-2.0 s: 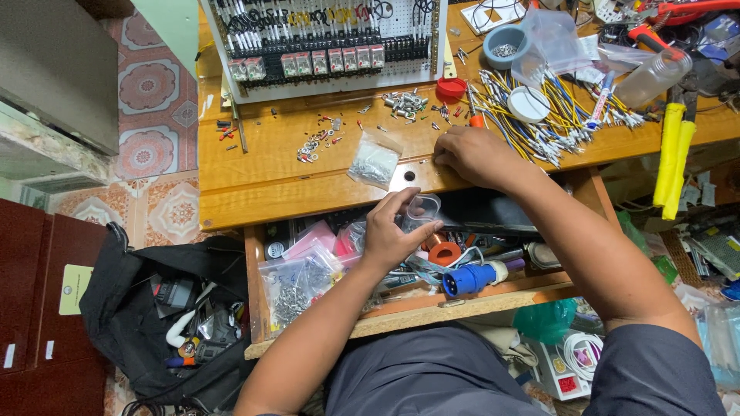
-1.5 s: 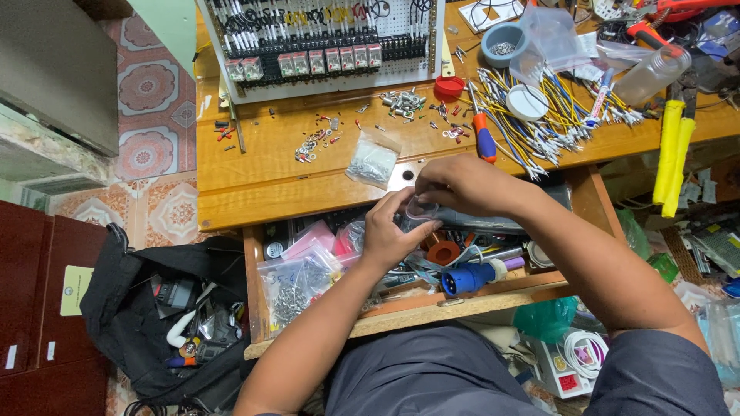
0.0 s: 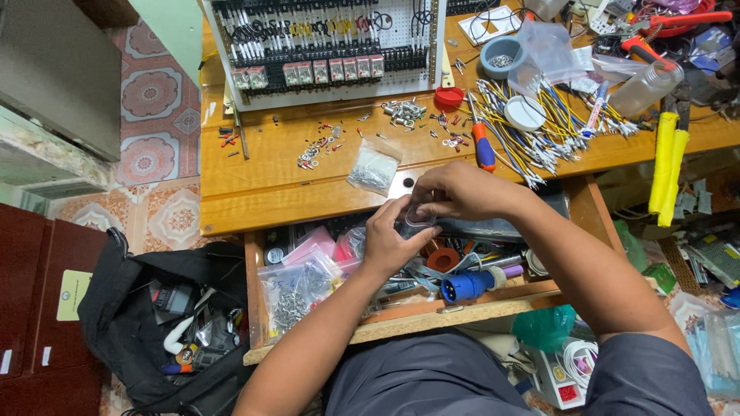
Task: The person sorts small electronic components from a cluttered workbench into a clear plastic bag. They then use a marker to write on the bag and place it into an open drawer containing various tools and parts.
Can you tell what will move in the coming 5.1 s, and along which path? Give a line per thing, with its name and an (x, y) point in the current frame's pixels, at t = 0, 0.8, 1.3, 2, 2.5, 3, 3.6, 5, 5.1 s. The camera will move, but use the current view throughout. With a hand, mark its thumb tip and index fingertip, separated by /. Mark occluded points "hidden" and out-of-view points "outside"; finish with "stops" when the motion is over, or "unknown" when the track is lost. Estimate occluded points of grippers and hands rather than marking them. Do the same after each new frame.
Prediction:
small cloudy plastic packet of metal terminals: (375, 166) (374, 166) (382, 164) (391, 159) (396, 200) (405, 214) (405, 206) (406, 198) (406, 198)
clear labelled zip bag of metal terminals: (416, 222) (418, 226) (414, 228) (413, 231) (414, 233) (422, 236) stops
left hand: (437, 231)/(415, 196) (435, 235)/(416, 199) (434, 229)/(414, 195) (410, 203)/(361, 173) (415, 210)/(390, 175) (428, 233)/(423, 183) (417, 216)/(416, 195) (381, 213)/(418, 194) (381, 215)/(415, 197)
right hand: (421, 210)/(423, 206) (400, 152)/(396, 138) (395, 137)/(395, 145) (407, 143)/(407, 148) (417, 156)/(403, 149) (416, 208)/(402, 196) (417, 184)/(418, 186) (417, 194)/(422, 188) (415, 197)/(421, 189)

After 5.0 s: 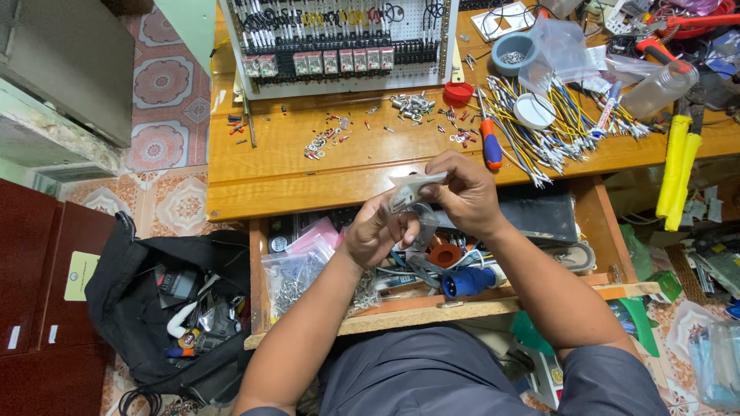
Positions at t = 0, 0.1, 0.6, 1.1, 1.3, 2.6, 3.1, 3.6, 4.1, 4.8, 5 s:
small cloudy plastic packet of metal terminals: (409, 190) (410, 190) (410, 194) (410, 196) (414, 189) (452, 179) (460, 185) (463, 186) (468, 191) (456, 214) (452, 213)
left hand: (384, 204)/(422, 186) (383, 205)/(419, 189) (387, 197)/(419, 195) (398, 196)/(420, 196) (401, 192)/(421, 185) (422, 220)/(414, 186) (444, 242)/(408, 191) (450, 233)/(422, 195) (445, 231)/(434, 201) (443, 241)/(432, 203) (445, 241)/(428, 200)
right hand: (420, 185)/(425, 179) (418, 188)/(424, 181) (423, 195)/(432, 144) (419, 206)/(406, 187) (417, 202)/(413, 168) (467, 167)/(461, 164) (474, 174)/(471, 172) (478, 177)/(474, 174) (479, 178)/(473, 178) (451, 201)/(448, 200) (441, 199)/(443, 200)

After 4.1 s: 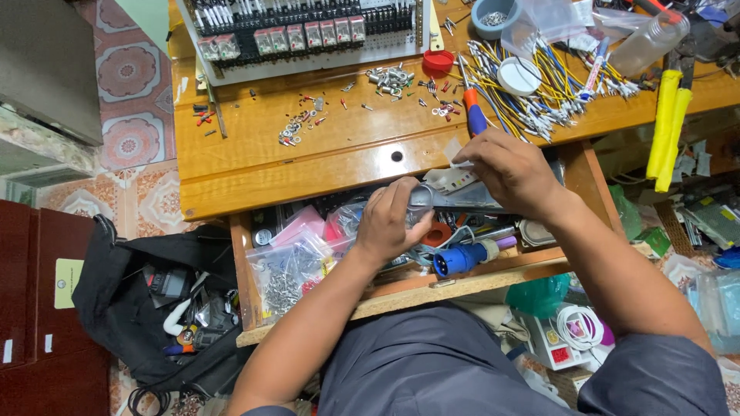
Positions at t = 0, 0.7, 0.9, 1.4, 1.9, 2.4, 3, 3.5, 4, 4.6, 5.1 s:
small cloudy plastic packet of metal terminals: (452, 173) (442, 197) (438, 196) (431, 195) (429, 197) (435, 192) (435, 176) (528, 193) (634, 246) (537, 295) hidden
clear labelled zip bag of metal terminals: (417, 205) (418, 211) (416, 210) (415, 211) (411, 215) (411, 212) (410, 209) (413, 208) (415, 209) (407, 217) (413, 218)
left hand: (431, 214)/(418, 184) (431, 225)/(416, 187) (432, 224)/(412, 184) (433, 224)/(407, 173) (432, 219)/(398, 168) (430, 218)/(396, 167) (426, 219)/(395, 163) (430, 219)/(397, 161) (433, 220)/(410, 174) (411, 207)/(411, 201) (416, 210)/(416, 207)
right hand: (462, 158)/(456, 159) (435, 184)/(432, 183) (425, 182)/(428, 182) (422, 182)/(424, 179) (409, 176)/(416, 175) (407, 172)/(414, 170) (415, 162)/(411, 160) (562, 182)/(566, 180) (671, 235)/(686, 221) (547, 292)/(554, 291) (501, 304)/(499, 304)

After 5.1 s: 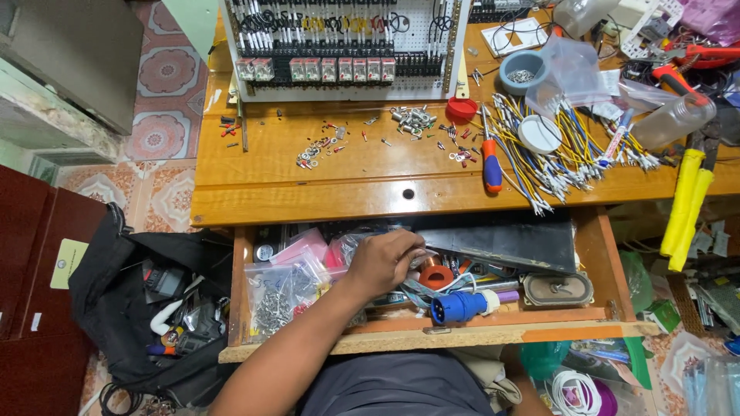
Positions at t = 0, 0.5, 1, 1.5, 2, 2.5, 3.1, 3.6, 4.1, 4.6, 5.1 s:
clear labelled zip bag of metal terminals: (416, 257) (410, 274) (388, 293) (374, 275) (377, 260) (373, 245) (376, 255) (380, 268) (386, 275) (389, 279) (390, 282)
left hand: (420, 250)/(421, 246) (434, 264)/(434, 260) (396, 279)/(400, 273) (366, 272)/(366, 272) (407, 273)/(399, 245) (381, 259)/(383, 250) (373, 254)/(382, 250) (380, 266)/(385, 265) (385, 272)/(390, 271) (390, 277)/(394, 276) (397, 281)/(399, 277)
right hand: (496, 356)/(494, 356) outside (407, 265)/(406, 267) (393, 244)/(397, 246) (398, 232)/(396, 228) (374, 243)/(372, 238) (397, 222)/(393, 219) (391, 235)/(389, 231) (391, 240)/(388, 236) (387, 252)/(386, 247) (387, 253)/(387, 250)

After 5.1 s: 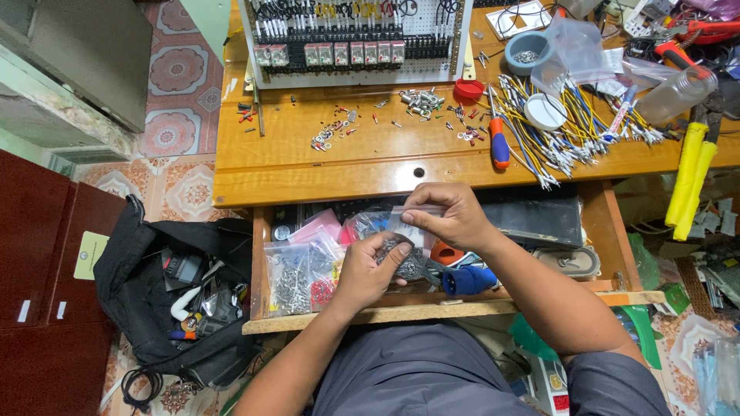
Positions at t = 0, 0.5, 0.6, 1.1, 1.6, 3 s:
clear labelled zip bag of metal terminals: (406, 243) (400, 237) (399, 238) (392, 224) (371, 230) (325, 275)
left hand: (412, 243)/(413, 241) (410, 261)/(402, 236) (409, 262)/(401, 237) (389, 244)/(373, 220) (361, 240)/(347, 216) (300, 273)/(292, 244)
right hand: (402, 215)/(401, 213) (405, 204)/(403, 203) (405, 209)/(403, 207) (419, 184)/(416, 186) (387, 231)/(376, 185) (425, 285)/(408, 252)

